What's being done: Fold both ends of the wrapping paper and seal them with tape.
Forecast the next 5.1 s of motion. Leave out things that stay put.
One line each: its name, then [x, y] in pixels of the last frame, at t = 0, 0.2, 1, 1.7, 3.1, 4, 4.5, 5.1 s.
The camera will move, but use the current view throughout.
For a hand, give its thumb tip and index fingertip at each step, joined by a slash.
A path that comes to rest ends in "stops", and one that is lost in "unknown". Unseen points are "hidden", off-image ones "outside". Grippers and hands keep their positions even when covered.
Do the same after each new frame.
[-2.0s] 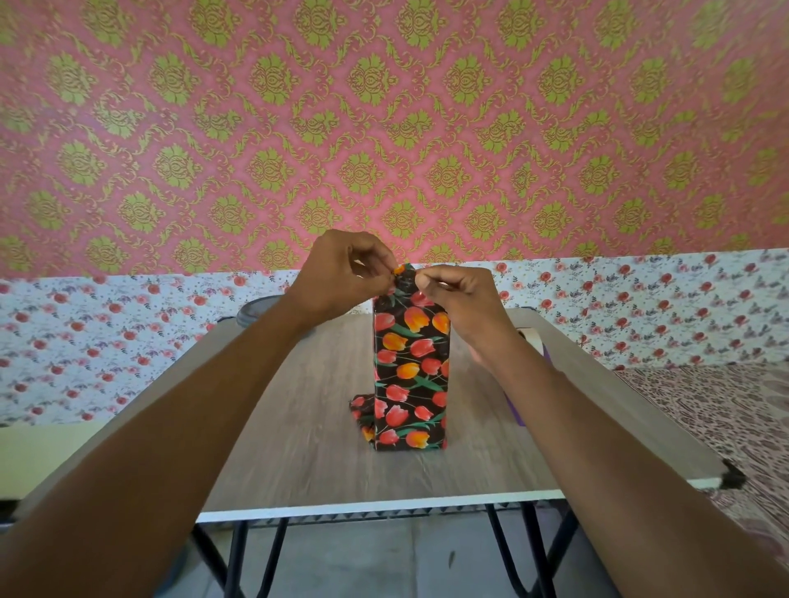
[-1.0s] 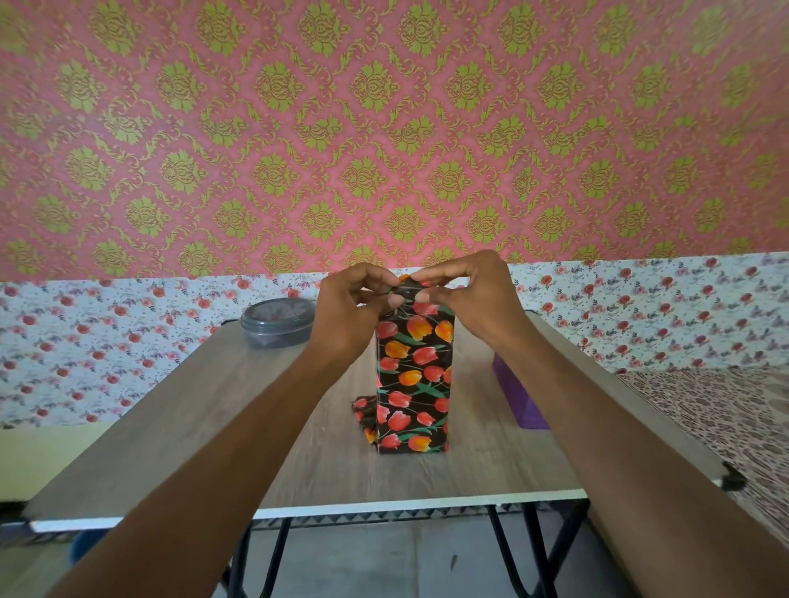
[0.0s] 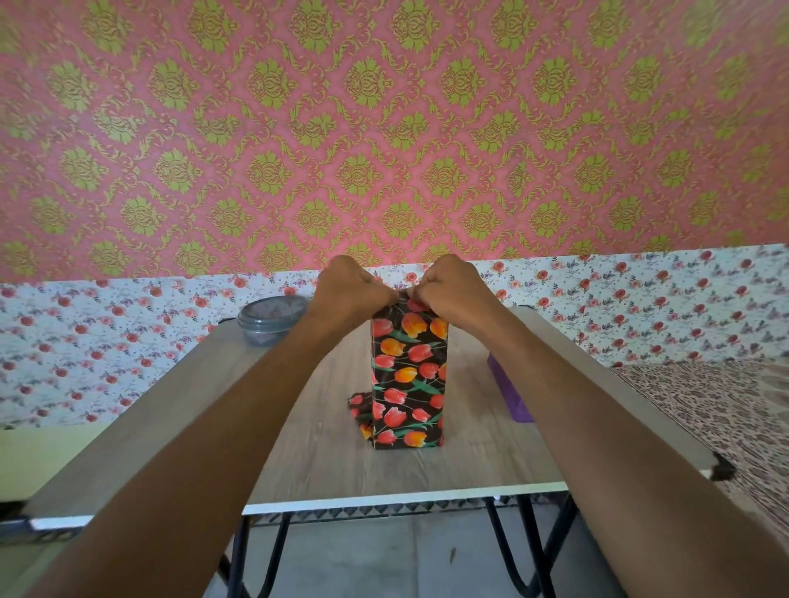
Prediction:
left hand: [390, 296]/[372, 307] [398, 296]/[379, 300] [381, 306]/[407, 297] [398, 300]/[411, 294] [396, 296]/[409, 295] [398, 305]/[393, 305] [397, 309]/[386, 301] [395, 309]/[383, 303]
right hand: [418, 294]/[431, 302] [409, 297]/[437, 299] [471, 326]/[467, 317] [517, 362]/[547, 371] [546, 413]/[548, 417] [415, 269]/[426, 255] [414, 303]/[421, 301] [423, 302]/[436, 296]

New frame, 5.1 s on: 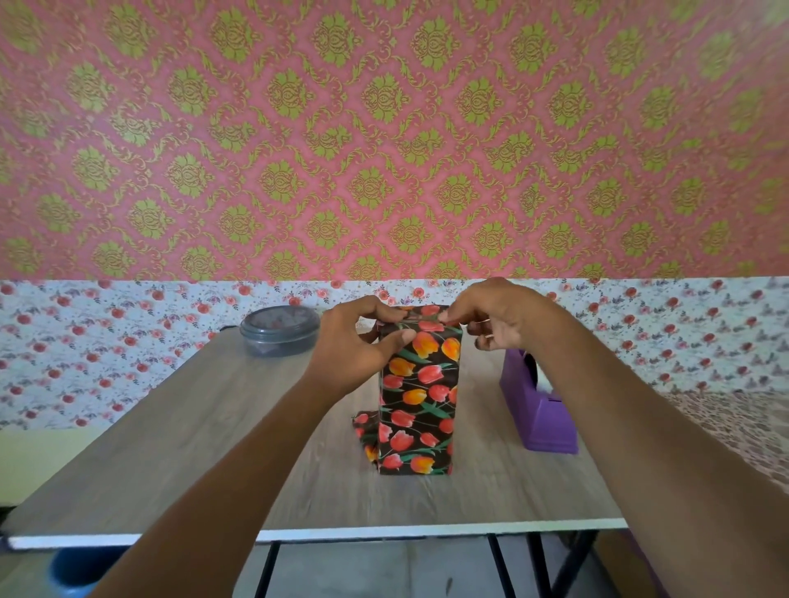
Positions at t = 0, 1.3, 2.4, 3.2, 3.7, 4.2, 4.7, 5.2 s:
box wrapped in black tulip-print paper: [418, 392] [419, 394] [419, 391] [401, 395] [416, 379] stops
left hand: [410, 328]/[398, 321] [403, 308]/[388, 314] [402, 284]/[394, 279] [416, 339]/[409, 309] [386, 315]/[397, 301] [412, 296]/[411, 292] stops
right hand: [438, 321]/[451, 315] [423, 324]/[422, 317] [423, 307]/[421, 301] [439, 295]/[440, 313] [431, 315]/[450, 313] [432, 309]/[448, 291] [447, 294]/[441, 285] [440, 303]/[436, 284]

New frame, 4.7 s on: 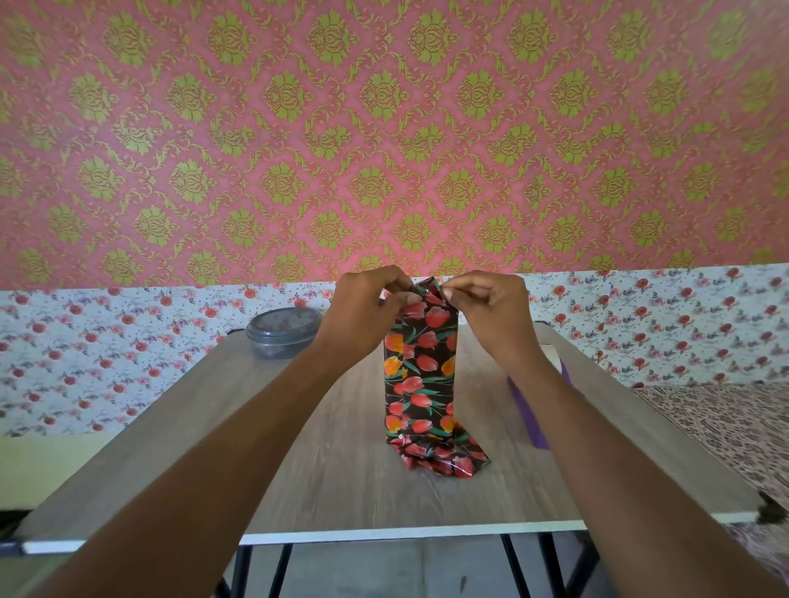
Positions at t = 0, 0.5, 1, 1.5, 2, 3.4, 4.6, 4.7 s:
left hand: [411, 293]/[410, 290] [407, 293]/[413, 293] [413, 294]/[413, 290] [410, 290]/[412, 282] [422, 279]/[418, 284] [416, 309]/[418, 293] [427, 307]/[425, 283] [421, 302]/[425, 295]
right hand: [448, 292]/[442, 283] [440, 301]/[437, 281] [444, 297]/[445, 289] [440, 306]/[435, 287] [443, 308]/[448, 283] [452, 315]/[446, 287] [435, 310]/[433, 299] [435, 309]/[431, 302]

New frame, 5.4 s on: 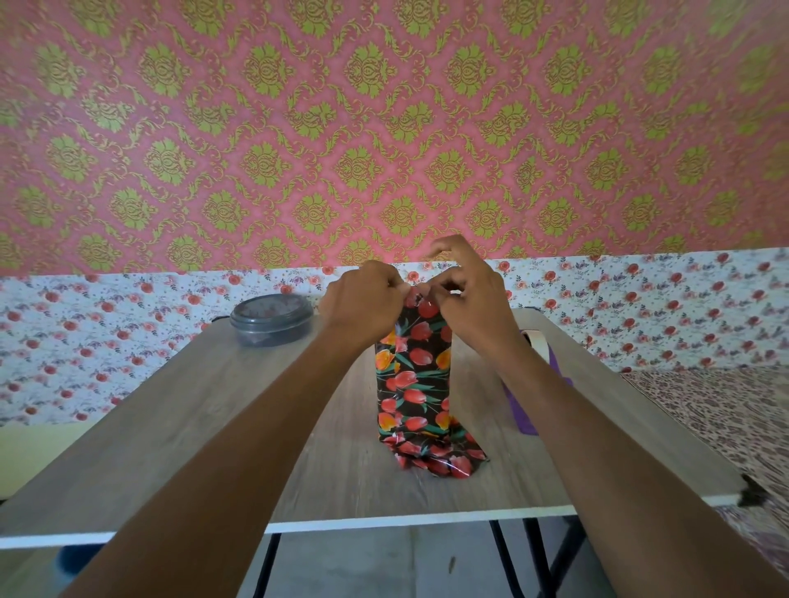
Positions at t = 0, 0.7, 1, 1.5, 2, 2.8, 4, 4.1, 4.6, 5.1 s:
left hand: [402, 277]/[401, 294] [394, 296]/[388, 286] [393, 288]/[405, 286] [411, 286]/[421, 296] [410, 296]/[423, 285] [410, 296]/[423, 288] [412, 284]/[409, 301] [414, 284]/[420, 286] [391, 278]/[407, 269] [392, 280]/[409, 272]
right hand: [430, 287]/[426, 257] [417, 297]/[426, 298] [421, 300]/[427, 302] [454, 282]/[432, 309] [527, 372]/[563, 379] [529, 374]/[546, 377] [527, 355]/[517, 356] [498, 317]/[491, 299] [443, 296]/[442, 295] [431, 289]/[459, 291]

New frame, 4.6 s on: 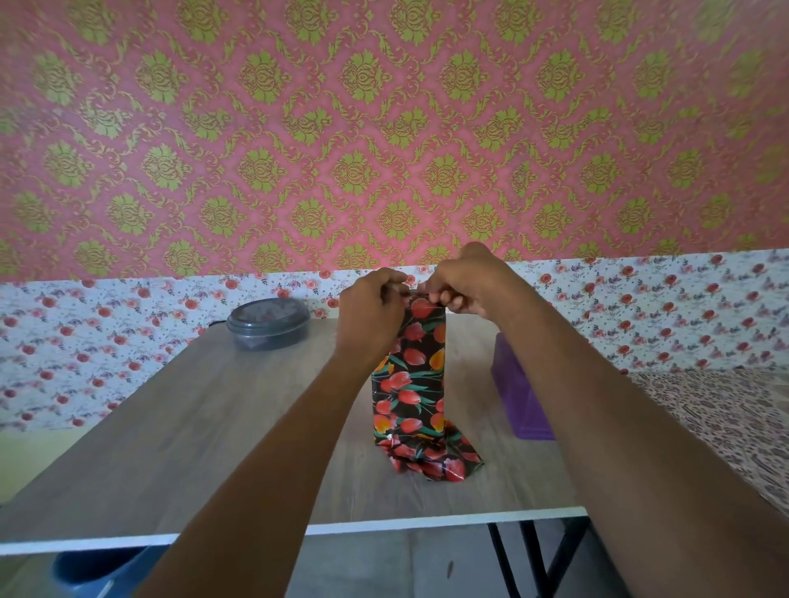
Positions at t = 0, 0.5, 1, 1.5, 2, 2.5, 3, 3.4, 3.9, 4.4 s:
left hand: [384, 282]/[401, 273] [385, 284]/[403, 276] [418, 291]/[420, 295] [418, 296]/[430, 291] [417, 306]/[431, 289] [420, 298]/[409, 286] [400, 284]/[400, 295] [384, 287]/[390, 302] [360, 293]/[377, 290] [361, 291]/[375, 291]
right hand: [436, 299]/[435, 299] [424, 293]/[452, 294] [462, 335]/[475, 340] [521, 368]/[544, 393] [528, 372]/[549, 375] [558, 376]/[552, 383] [543, 418]/[550, 419] [461, 302]/[459, 287] [397, 290]/[409, 293] [396, 298]/[402, 297]

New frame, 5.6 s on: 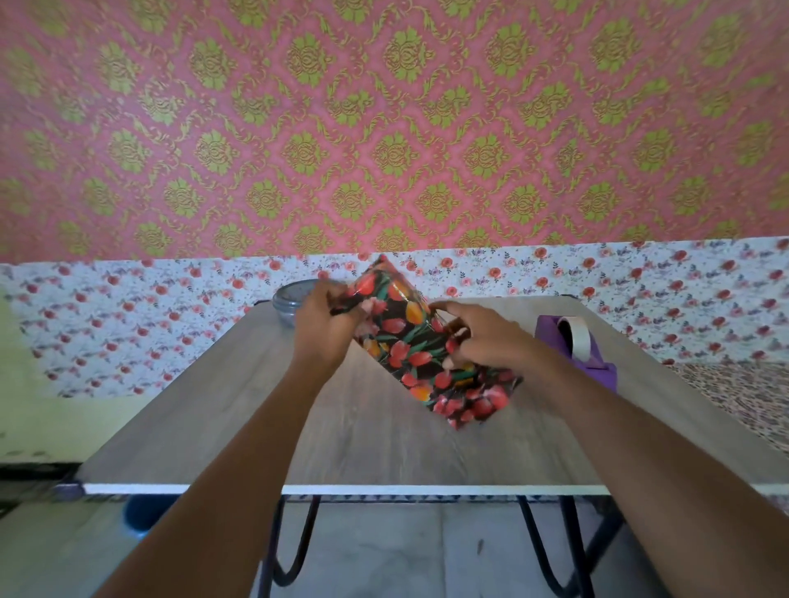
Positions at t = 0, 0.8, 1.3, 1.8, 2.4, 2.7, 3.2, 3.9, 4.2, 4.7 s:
box wrapped in black tulip-print paper: [419, 345] [442, 336] [447, 358] [455, 361] [438, 359] [432, 358] [430, 350] [444, 341] [447, 334] [419, 334]
left hand: [370, 304]/[348, 296] [431, 351]/[403, 315] [419, 233]/[437, 248] [428, 256]/[441, 252] [432, 229]/[435, 239] [467, 236]/[424, 238] [482, 172]/[451, 171] [438, 216]/[440, 207] [414, 211]/[400, 212] [428, 292]/[423, 257]
right hand: [447, 366]/[430, 306] [441, 308]/[488, 237] [443, 332]/[465, 267] [454, 344]/[474, 279] [431, 350]/[453, 262] [419, 344]/[457, 270] [406, 338]/[459, 283] [420, 331]/[501, 294] [425, 316]/[519, 287] [436, 306]/[480, 266]

